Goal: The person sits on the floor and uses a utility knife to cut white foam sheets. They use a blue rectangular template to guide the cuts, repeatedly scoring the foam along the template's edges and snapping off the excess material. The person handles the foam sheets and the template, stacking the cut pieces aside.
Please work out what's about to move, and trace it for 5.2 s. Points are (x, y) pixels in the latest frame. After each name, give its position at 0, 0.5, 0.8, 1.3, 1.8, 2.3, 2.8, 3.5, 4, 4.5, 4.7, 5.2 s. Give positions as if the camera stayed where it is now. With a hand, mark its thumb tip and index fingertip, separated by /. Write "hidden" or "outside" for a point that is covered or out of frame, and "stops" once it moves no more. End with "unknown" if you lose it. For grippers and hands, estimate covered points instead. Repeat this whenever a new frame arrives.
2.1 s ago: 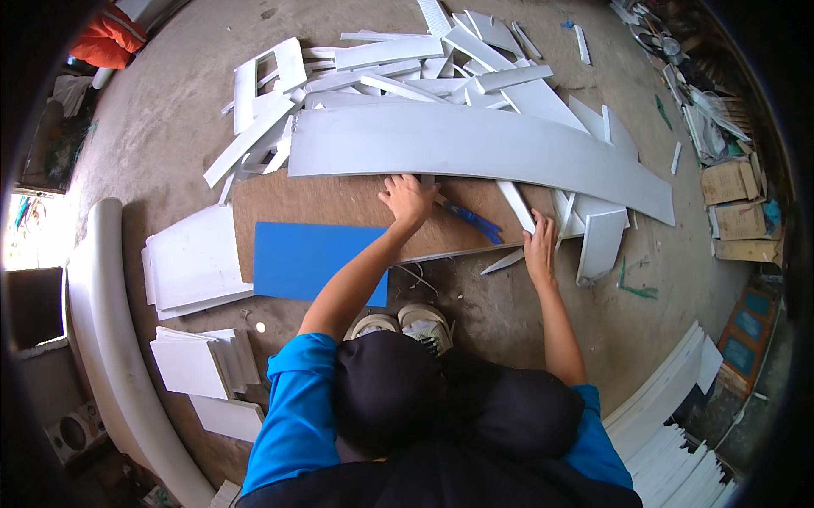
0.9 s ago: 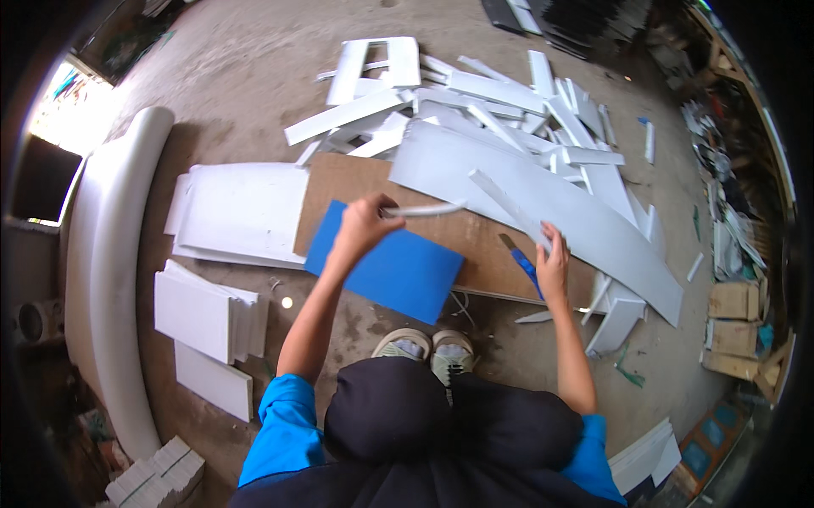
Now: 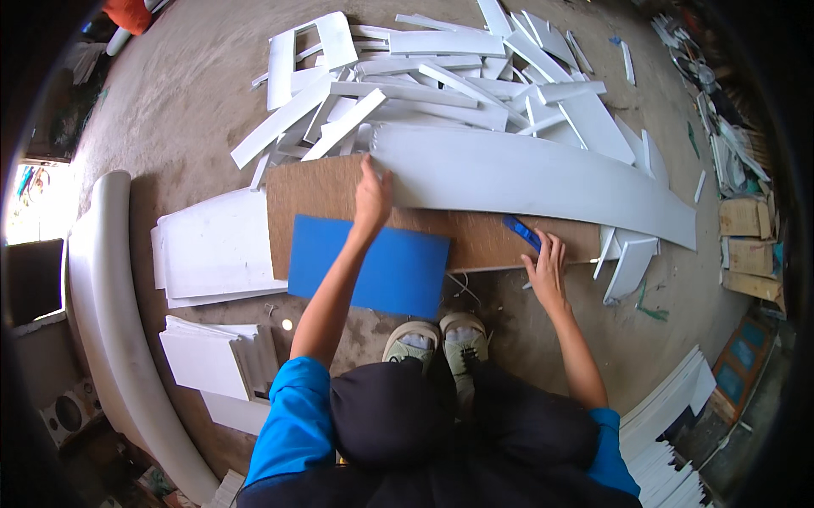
blue rectangular template: (370, 265) (368, 266) (370, 272) (460, 183) (481, 179) (420, 211) (416, 212) (419, 220) (420, 220) (421, 223) stops
blue utility knife: (524, 232) (532, 244) (532, 244) (532, 244) (529, 244) (596, 237) (577, 216) stops
long white foam sheet: (541, 178) (544, 194) (544, 194) (544, 194) (569, 196) (525, 211) stops
left hand: (388, 171)/(368, 153) (291, 250)/(264, 241) (290, 254)/(282, 255) (368, 165)/(360, 171) (413, 172)/(398, 182) (343, 217)/(318, 211) (344, 227)/(342, 214) (340, 223)/(332, 218) (352, 232)/(342, 211) (353, 237)/(340, 214) (356, 221)/(337, 195) (451, 197)/(444, 183)
right hand: (528, 252)/(541, 228) (454, 269)/(466, 244) (443, 280)/(460, 247) (547, 195)/(567, 173) (535, 255)/(543, 233) (596, 261)/(613, 250) (497, 200)/(515, 176) (499, 214)/(514, 188) (498, 219)/(514, 192) (498, 220)/(515, 191) (497, 221)/(513, 192) (491, 229)/(507, 198)

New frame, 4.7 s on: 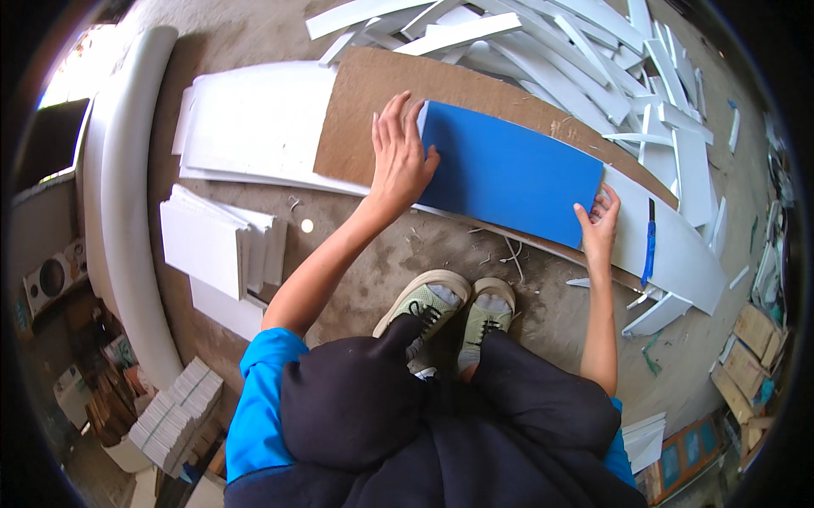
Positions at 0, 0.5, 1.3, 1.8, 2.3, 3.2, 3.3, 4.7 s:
left hand: (436, 140)/(427, 102) (547, 160)/(545, 142) (457, 226)/(497, 181) (433, 203)/(446, 147) (434, 202)/(441, 146) (566, 195)/(564, 149) (570, 185)/(565, 143) (423, 176)/(415, 145)
right hand: (576, 205)/(603, 186) (570, 212)/(598, 190) (566, 204)/(595, 181) (568, 190)/(595, 171) (568, 194)/(597, 173) (564, 203)/(599, 181) (563, 204)/(598, 181) (570, 201)/(598, 181)

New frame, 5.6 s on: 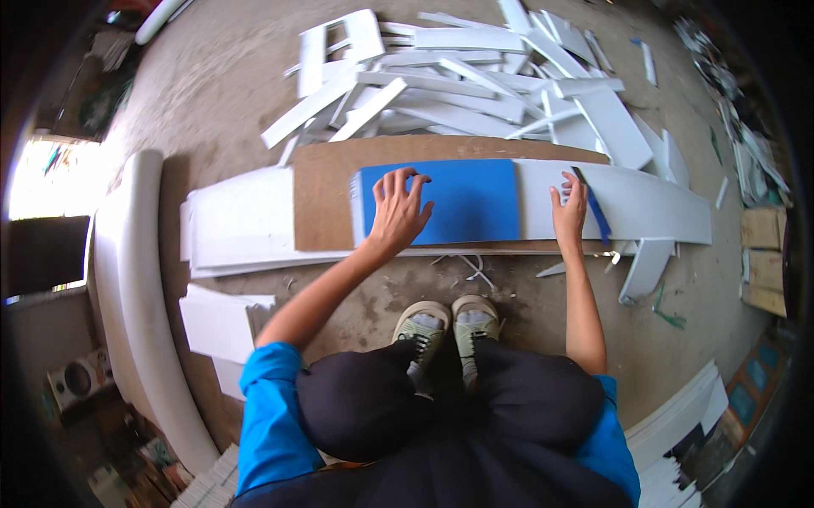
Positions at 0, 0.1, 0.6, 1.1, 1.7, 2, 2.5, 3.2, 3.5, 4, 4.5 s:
blue utility knife: (594, 206) (600, 211) (587, 207) (551, 223) (532, 201) (521, 191) (517, 184) (528, 268) (528, 189) (521, 200) (516, 268)
left hand: (430, 205)/(426, 180) (450, 205)/(453, 179) (508, 209)/(508, 178) (509, 204)/(506, 177) (506, 197)/(505, 167) (504, 188)/(503, 162) (508, 178)/(504, 159) (500, 171)/(496, 157) (504, 170)/(500, 158) (504, 166)/(497, 159) (502, 163)/(496, 157)
right hand: (551, 190)/(564, 175) (571, 195)/(585, 179) (580, 212)/(589, 203) (551, 213)/(542, 217) (526, 201)/(531, 188) (515, 193)/(528, 179) (512, 183)/(519, 182) (526, 263)/(531, 261) (521, 187)/(528, 187) (511, 182)/(513, 183) (513, 269)/(518, 268)

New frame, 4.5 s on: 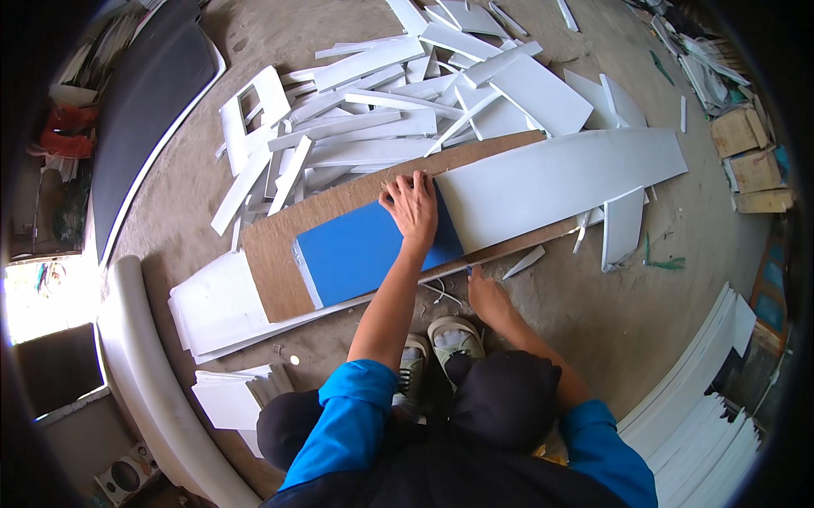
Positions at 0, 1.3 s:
right hand: (473, 280)/(479, 276) (464, 245)/(466, 239)

